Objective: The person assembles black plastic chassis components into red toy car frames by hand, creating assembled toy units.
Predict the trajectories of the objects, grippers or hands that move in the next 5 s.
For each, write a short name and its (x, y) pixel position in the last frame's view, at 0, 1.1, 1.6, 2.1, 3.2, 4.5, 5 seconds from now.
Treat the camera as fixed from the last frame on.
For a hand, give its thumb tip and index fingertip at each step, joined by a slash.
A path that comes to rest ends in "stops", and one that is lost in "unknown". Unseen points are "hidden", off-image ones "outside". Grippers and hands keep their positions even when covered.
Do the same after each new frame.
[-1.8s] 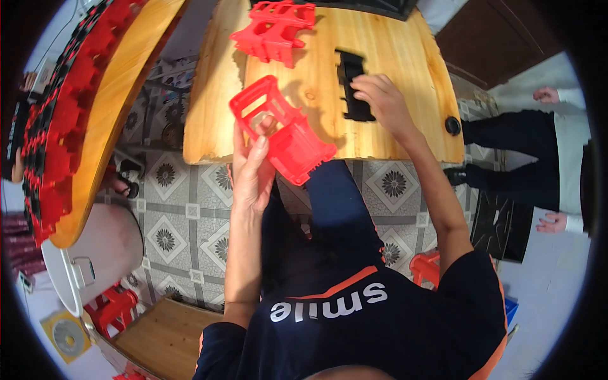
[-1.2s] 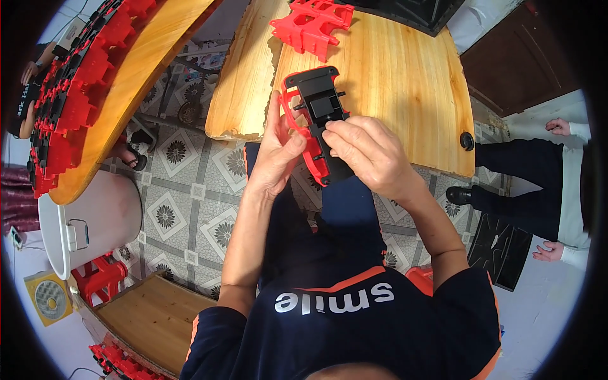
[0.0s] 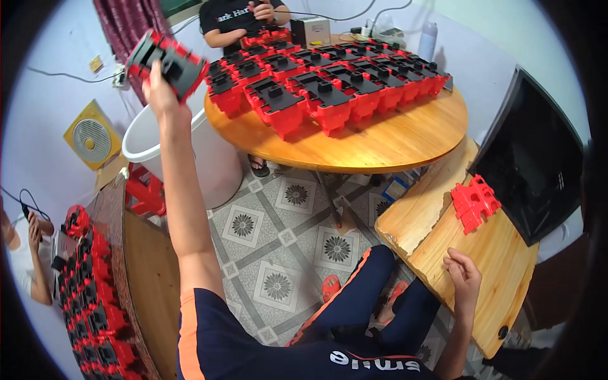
red toy car frame: (171, 68) (371, 40) (329, 8) (408, 67) stops
black plastic chassis: (167, 65) (327, 23) outside hidden hidden hidden hidden
red toy car frame: (467, 207) (467, 207) (467, 207) (467, 207) (480, 234) (425, 273) (429, 278)
black plastic chassis: hidden hidden hidden hidden hidden (477, 277) (477, 254)
left hand: (159, 60)/(164, 56) (320, 18)/(325, 28) outside/(285, 1) (325, 8)/(301, 14) (484, 247)/(471, 215) (422, 273)/(416, 242) (425, 280)/(419, 246)
right hand: (451, 264)/(451, 253) (458, 292)/(459, 286) (454, 285)/(455, 278) (461, 286)/(464, 279) (512, 225)/(506, 221) (478, 285)/(492, 271) (467, 290)/(467, 283)

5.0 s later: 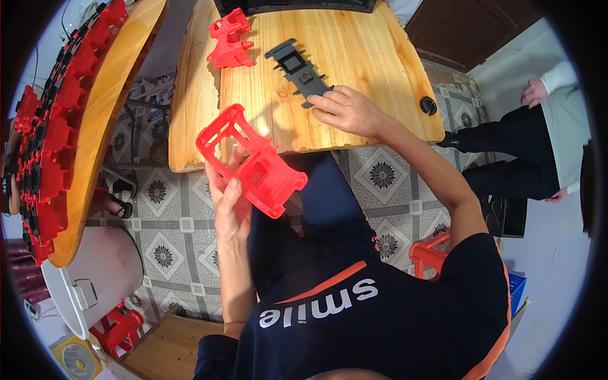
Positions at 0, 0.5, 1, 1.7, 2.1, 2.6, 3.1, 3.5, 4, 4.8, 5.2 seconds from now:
red toy car frame: (252, 161) (241, 149) (233, 168) (218, 181) (105, 285) (122, 377) hidden hidden hidden hidden hidden
black plastic chassis: (299, 72) (285, 74) (242, 148) (256, 156) (97, 283) hidden hidden hidden hidden hidden hidden
red toy car frame: (231, 40) (231, 40) (231, 40) (231, 40) (231, 40) (231, 40) (231, 40) (234, 71) (230, 88) (234, 110) (226, 121)
black plastic chassis: hidden hidden hidden hidden hidden hidden hidden hidden (275, 9) (253, 100) (246, 117)
left hand: (235, 179)/(215, 145) (226, 161)/(213, 134) (237, 158)/(217, 129) (274, 183)/(207, 132) (122, 293)/(99, 288) outside (109, 236)/(93, 234) (228, 62)/(203, 58) (214, 93)/(208, 84) (240, 109)/(210, 85) (244, 150)/(201, 104)
right hand: (330, 110)/(321, 106) (299, 85)/(290, 74) (277, 165)/(258, 152) (264, 108)/(251, 91) (160, 229)/(137, 160) (270, 194)/(266, 194) (255, 61)/(265, 43) (250, 60)/(245, 58) (274, 8)/(273, 3) (274, 122)/(261, 102) (240, 83)/(232, 67)

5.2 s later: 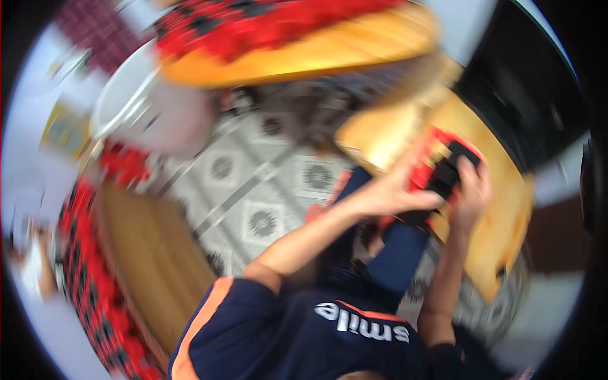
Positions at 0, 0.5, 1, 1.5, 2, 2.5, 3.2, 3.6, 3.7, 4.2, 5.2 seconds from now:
red toy car frame: (432, 166) (86, 140) (87, 166) hidden hidden hidden hidden hidden hidden hidden hidden
black plastic chassis: (445, 179) (83, 132) (79, 167) hidden hidden hidden hidden hidden hidden hidden hidden
stack of red toy car frames: hidden hidden hidden hidden hidden (510, 284) (485, 215) (476, 203) (475, 205) (452, 241) (435, 259)
small round black cap: (501, 275) (501, 275) (501, 275) (501, 275) (501, 275) (501, 275) (518, 226) (517, 221) (517, 222) (512, 212) (512, 212)
left hand: (435, 197)/(424, 137) (84, 127)/(81, 132) (78, 162)/(83, 170) (232, 50)/(229, 56) (351, 47)/(340, 25) (485, 264)/(504, 273) (494, 234)/(515, 216) (490, 239)/(515, 219) (490, 239)/(516, 221) (458, 285)/(480, 279) (420, 279)/(443, 258)
right hand: (462, 159)/(462, 143) (383, 205)/(377, 192) (405, 231)/(406, 222) (396, 252)/(399, 242) (402, 285)/(406, 275) (380, 272)/(385, 266) (480, 231)/(480, 233) (473, 210)/(473, 216) (470, 215)/(471, 217) (440, 252)/(440, 253) (423, 276)/(424, 272)

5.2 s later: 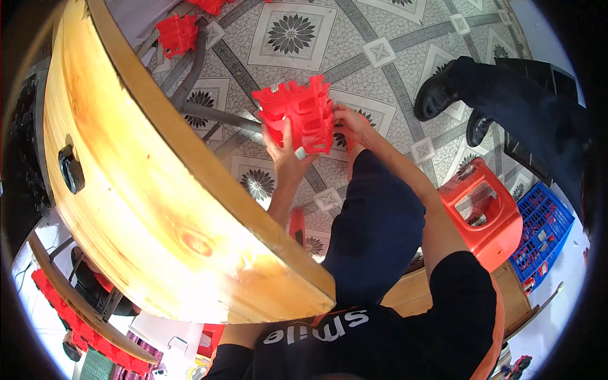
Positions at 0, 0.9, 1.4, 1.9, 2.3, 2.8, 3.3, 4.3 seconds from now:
stack of red toy car frames: (297, 114) hidden (62, 284) (67, 263) stops
short stack of red toy car frames: hidden hidden hidden (45, 193) (58, 215) (44, 212) stops
red toy car frame: hidden hidden (188, 343) (188, 343) (188, 343) (260, 195) (227, 211) (95, 281)

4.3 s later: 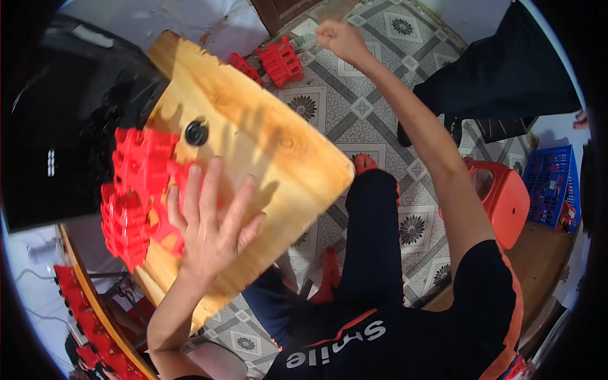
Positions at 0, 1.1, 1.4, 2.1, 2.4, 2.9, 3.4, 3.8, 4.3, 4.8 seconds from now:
stack of red toy car frames: (280, 62) (289, 82) (316, 95) (269, 62) (190, 316) (165, 283) (168, 274) (165, 271) (160, 291) (152, 297)
left hand: (252, 211)/(240, 174) (226, 96)/(218, 72) (232, 84)/(222, 62) unknown
right hand: (312, 40)/(314, 31) (311, 88)/(287, 73) (328, 116)/(315, 87) (362, 140)/(337, 39) (208, 297)/(168, 317) (200, 286)/(172, 271) (210, 278)/(176, 256) (207, 273)/(173, 255) (208, 275)/(186, 251) (190, 284)/(195, 286)

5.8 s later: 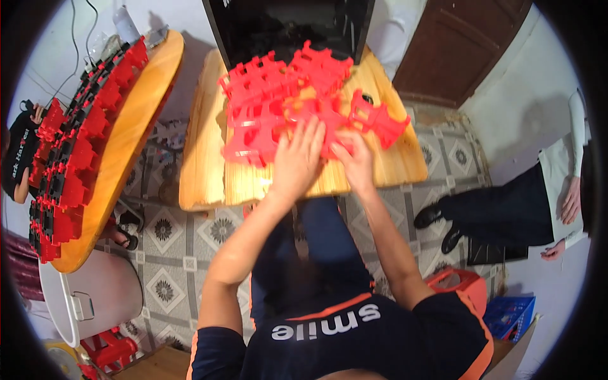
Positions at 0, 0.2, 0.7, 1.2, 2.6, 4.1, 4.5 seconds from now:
red toy car frame: hidden hidden (253, 131) (217, 169) (223, 206) (74, 311) (54, 302)
black plastic chassis: hidden hidden hidden hidden (223, 194) (76, 316) (55, 305)
left hand: (323, 161)/(320, 122) (313, 147)/(316, 116) (225, 141)/(235, 125) (180, 188)/(197, 167) (206, 202)/(198, 184) (80, 312)/(76, 314) (56, 300)/(55, 303)
right hand: (333, 145)/(338, 133) (372, 143)/(376, 136) (301, 94)/(291, 86) (270, 42)/(270, 33) (243, 217)/(230, 197) (101, 211)/(87, 178) (27, 230)/(21, 218)

